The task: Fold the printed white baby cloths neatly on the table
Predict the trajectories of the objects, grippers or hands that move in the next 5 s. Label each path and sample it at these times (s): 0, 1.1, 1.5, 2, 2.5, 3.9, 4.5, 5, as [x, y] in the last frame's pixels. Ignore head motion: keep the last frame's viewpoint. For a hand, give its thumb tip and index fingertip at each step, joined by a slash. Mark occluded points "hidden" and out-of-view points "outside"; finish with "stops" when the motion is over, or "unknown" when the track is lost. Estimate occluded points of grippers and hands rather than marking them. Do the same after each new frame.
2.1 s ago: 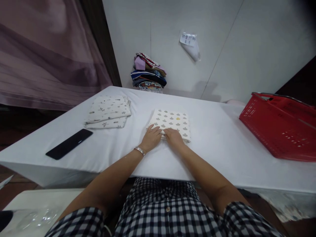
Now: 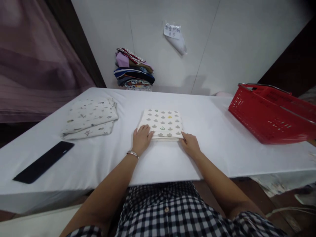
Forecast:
left hand: [152, 132]/[153, 129] [153, 137]/[152, 133] [150, 136]/[151, 135] [152, 136]/[154, 136] [152, 135]/[153, 137] [151, 133]/[153, 133] [151, 140]/[154, 135] [151, 136]/[153, 134]
right hand: [181, 139]/[180, 134] [170, 137]/[167, 135] [169, 135]/[167, 134] [169, 136]/[167, 135] [169, 137]/[167, 137] [167, 136]/[165, 134] [166, 139]/[164, 136] [165, 138]/[164, 135]

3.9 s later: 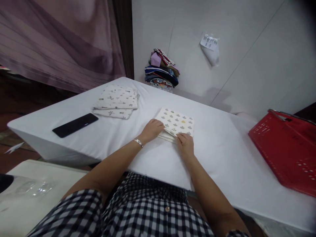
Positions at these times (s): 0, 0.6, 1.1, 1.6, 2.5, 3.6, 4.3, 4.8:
left hand: [162, 130]/[164, 131] [160, 136]/[164, 133] [161, 132]/[163, 131] [162, 128]/[164, 128] [160, 132]/[162, 131] [152, 129]/[157, 127] [156, 134]/[157, 134] [154, 133]/[154, 135]
right hand: [177, 138]/[175, 136] [175, 140]/[173, 137] [174, 139]/[174, 137] [174, 138]/[174, 137] [167, 137]/[166, 133] [165, 136]/[164, 134] stops

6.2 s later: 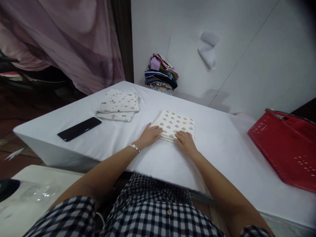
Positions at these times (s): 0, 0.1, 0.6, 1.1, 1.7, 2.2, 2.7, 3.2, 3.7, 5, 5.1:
right hand: [176, 139]/[174, 136] [173, 139]/[171, 135] [170, 136]/[169, 135] [171, 136]/[170, 136] [170, 137]/[169, 137] [170, 136]/[170, 137] [172, 137]/[169, 134] [174, 138]/[169, 133] [173, 139]/[168, 134] [162, 121]/[164, 115] [160, 119]/[162, 113]

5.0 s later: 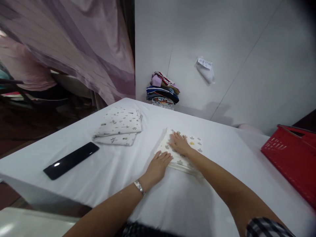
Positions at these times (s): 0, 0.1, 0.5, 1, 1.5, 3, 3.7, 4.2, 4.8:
left hand: [164, 163]/[173, 158] [163, 164]/[172, 158] [164, 164]/[173, 158] [164, 162]/[173, 157] [165, 161]/[171, 157] [179, 161]/[180, 161] [177, 163]/[180, 161] [163, 157]/[165, 152] [164, 158]/[167, 153]
right hand: [169, 143]/[170, 135] [166, 141]/[167, 133] [163, 139]/[165, 132] [173, 156]/[172, 145] [185, 160]/[182, 153] [192, 165]/[188, 161] [189, 168]/[185, 160] [187, 169]/[180, 160] [186, 169]/[180, 160]

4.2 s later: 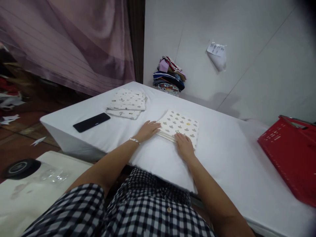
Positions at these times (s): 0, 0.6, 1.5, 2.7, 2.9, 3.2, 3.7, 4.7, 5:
left hand: [159, 130]/[162, 127] [160, 131]/[163, 128] [160, 129]/[162, 129] [161, 131]/[161, 133] [159, 130]/[160, 131] [159, 131]/[160, 131] [158, 131]/[161, 133] [160, 133]/[162, 132] [162, 134]/[167, 131]
right hand: [179, 142]/[174, 135] [178, 142]/[174, 135] [170, 135]/[168, 135] stops

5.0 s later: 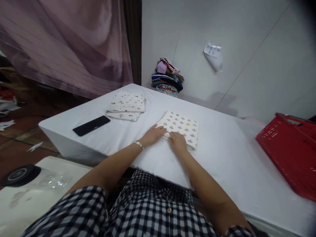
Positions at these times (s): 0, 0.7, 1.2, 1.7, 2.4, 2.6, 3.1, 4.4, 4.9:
folded white baby cloth with grey and yellow prints: [177, 129] [178, 128] [178, 127] [178, 128] [180, 134] stops
left hand: [162, 134]/[168, 132] [163, 134]/[167, 131] [164, 125]/[164, 128] [162, 125]/[160, 121] [176, 126]/[173, 119] [176, 128]/[172, 122] [175, 128]/[173, 122] [166, 121]/[163, 121] [167, 121]/[164, 121]
right hand: [170, 138]/[168, 133] [195, 146]/[196, 140] [195, 137]/[198, 137] [191, 134]/[199, 129] [187, 125]/[189, 119] [187, 127]/[189, 122] [187, 128]/[189, 123] [191, 120]/[195, 119] [191, 117]/[194, 113]

